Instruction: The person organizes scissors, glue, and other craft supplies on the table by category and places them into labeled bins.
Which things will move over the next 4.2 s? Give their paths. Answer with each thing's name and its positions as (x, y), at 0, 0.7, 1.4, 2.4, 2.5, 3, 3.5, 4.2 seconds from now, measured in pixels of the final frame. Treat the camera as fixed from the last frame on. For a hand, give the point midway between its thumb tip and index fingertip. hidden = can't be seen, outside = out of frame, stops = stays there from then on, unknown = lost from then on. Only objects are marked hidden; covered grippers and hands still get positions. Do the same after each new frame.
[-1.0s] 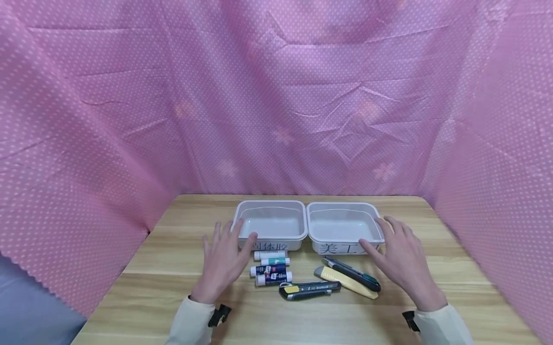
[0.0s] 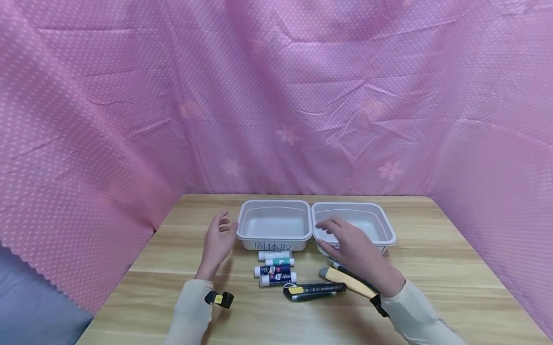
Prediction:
dark purple glue stick with white ends: (278, 279) (278, 279) (278, 279) (277, 280) (277, 279) (276, 274) (277, 267) (285, 244)
left hand: (230, 217) (236, 229) stops
right hand: (311, 236) (279, 278) (277, 282) (279, 279) (279, 279) (276, 274) (274, 266) (280, 246)

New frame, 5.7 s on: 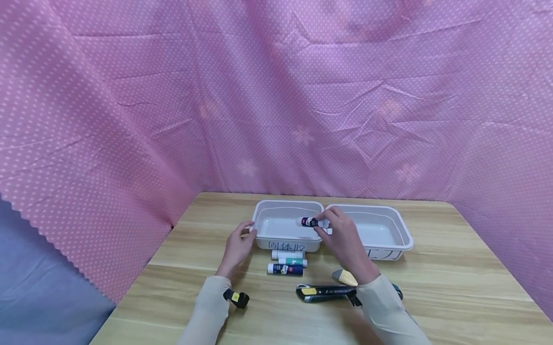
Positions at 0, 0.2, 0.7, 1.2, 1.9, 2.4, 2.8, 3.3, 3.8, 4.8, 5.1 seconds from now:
dark purple glue stick with white ends: (312, 222) (314, 224) (313, 230) (313, 232) (313, 237) (313, 235) (313, 235) (302, 235) (292, 236) hidden hidden
right hand: (311, 226) (313, 227) (312, 233) (312, 236) (308, 231) (308, 233) (306, 235) (293, 246) (292, 255) (292, 274) (295, 276)

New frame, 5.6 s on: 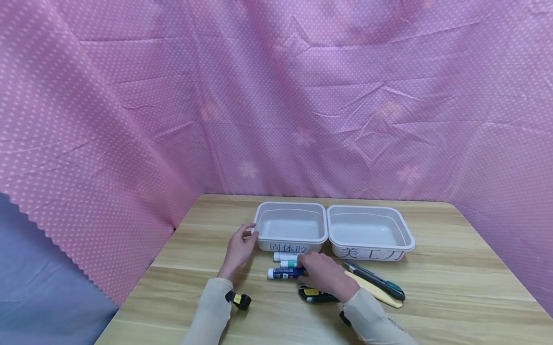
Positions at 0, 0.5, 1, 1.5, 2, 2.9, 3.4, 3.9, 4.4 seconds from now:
blue glue stick: (286, 273) (282, 271) (284, 258) (292, 244) (303, 229) (311, 228) (312, 231) stops
right hand: (294, 275) (288, 269) (289, 258) (298, 245) (310, 233) (316, 231) stops

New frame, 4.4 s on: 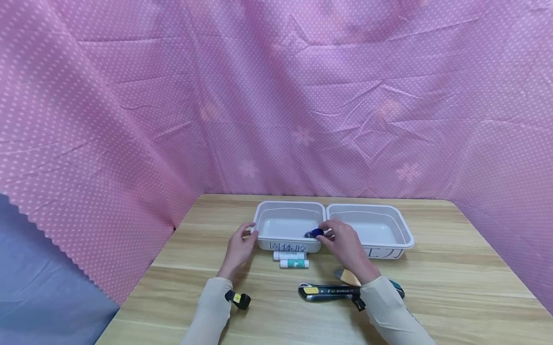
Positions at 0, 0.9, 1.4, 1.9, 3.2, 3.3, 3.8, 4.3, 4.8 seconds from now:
right hand: (314, 233) (309, 238) (303, 247) (299, 259) (300, 269) (299, 269) (298, 273) (299, 270) (299, 266)

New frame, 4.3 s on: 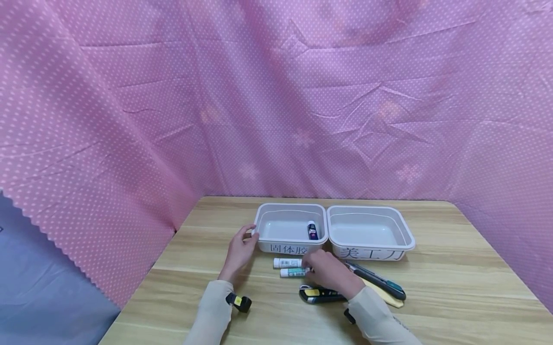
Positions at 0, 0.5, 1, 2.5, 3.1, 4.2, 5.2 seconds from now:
green and white glue stick: (295, 272) (295, 271) (294, 264) (295, 246) (297, 242) (303, 237) (310, 238)
right hand: (300, 272) (300, 268) (298, 262) (300, 247) (302, 244) (306, 242) (308, 242)

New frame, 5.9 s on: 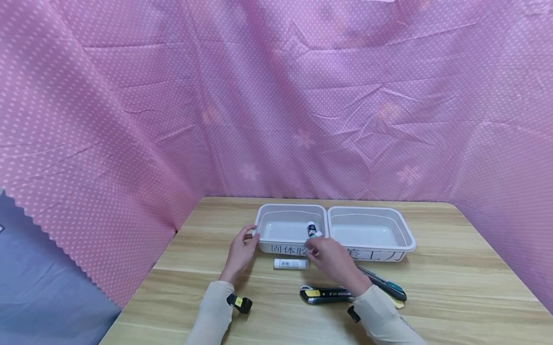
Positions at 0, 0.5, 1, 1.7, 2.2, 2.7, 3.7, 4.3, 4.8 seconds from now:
white glue stick: (291, 264) (291, 264) (291, 264) (289, 277) (290, 276) (290, 273) (288, 259) (289, 253) (291, 248)
right hand: (300, 252) (296, 262) (296, 269) (296, 277) (295, 276) (296, 272) (294, 260) (296, 254) (298, 249)

